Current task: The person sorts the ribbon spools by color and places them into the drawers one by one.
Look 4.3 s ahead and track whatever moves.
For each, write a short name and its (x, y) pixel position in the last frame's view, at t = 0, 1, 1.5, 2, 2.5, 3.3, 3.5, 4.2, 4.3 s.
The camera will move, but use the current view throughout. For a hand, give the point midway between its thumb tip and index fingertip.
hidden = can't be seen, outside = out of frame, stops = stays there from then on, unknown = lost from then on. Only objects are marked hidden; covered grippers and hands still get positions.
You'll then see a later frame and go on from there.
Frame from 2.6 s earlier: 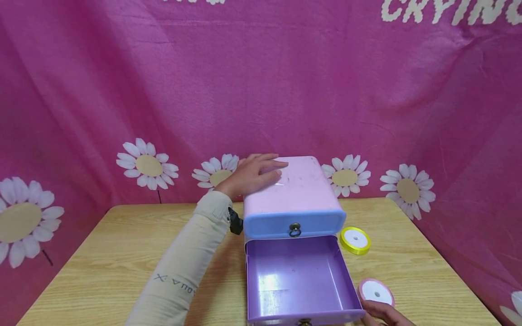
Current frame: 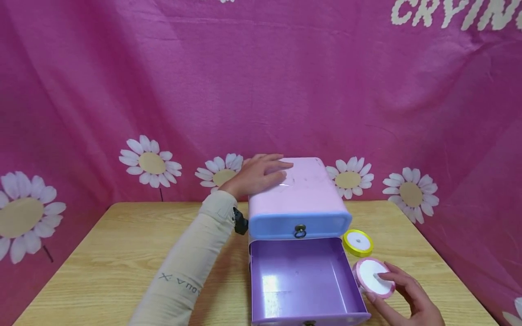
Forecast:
pink ribbon spool: (374, 277) (332, 261) (318, 263) (306, 264) (300, 265) stops
right hand: (372, 275) (333, 265) (320, 269) (309, 269) (304, 269) (298, 268) (298, 267) (302, 265) (304, 267)

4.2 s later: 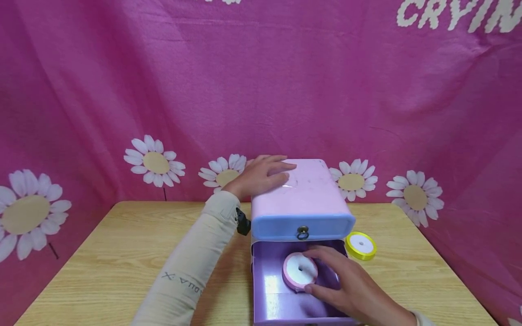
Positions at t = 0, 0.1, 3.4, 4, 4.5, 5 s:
purple middle drawer with ring pull: (307, 288) (307, 288) (307, 288) (307, 284) (308, 281) (307, 277)

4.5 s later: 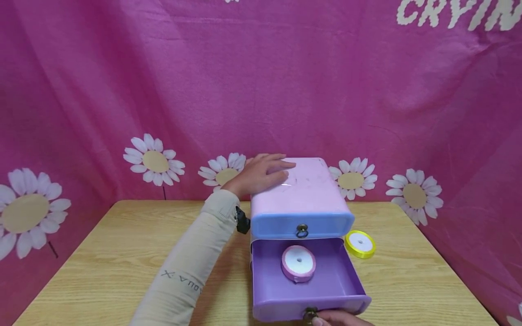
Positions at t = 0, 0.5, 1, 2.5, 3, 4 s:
purple middle drawer with ring pull: (308, 279) (306, 275) (304, 270) (300, 260) (299, 258) (297, 251)
right hand: (313, 310) (311, 297) (309, 290) (303, 269) (302, 263) (300, 254)

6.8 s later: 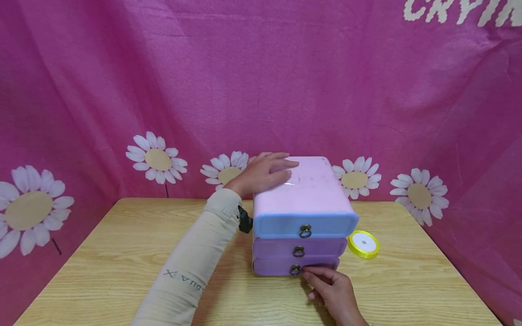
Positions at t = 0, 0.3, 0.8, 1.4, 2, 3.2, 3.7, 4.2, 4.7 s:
right hand: (306, 267) (304, 267) (301, 268) (300, 268) (300, 270) (301, 272) (301, 273) (302, 275) (303, 280)

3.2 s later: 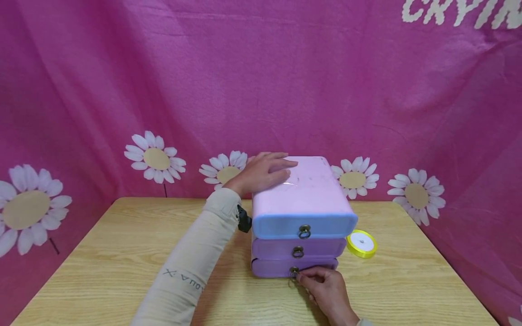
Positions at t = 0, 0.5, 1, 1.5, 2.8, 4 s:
purple bottom drawer with ring pull: (294, 268) (294, 268) (294, 268) (295, 272) (298, 279) (299, 283)
right hand: (300, 271) (300, 272) (301, 275) (301, 279) (307, 288) (309, 294)

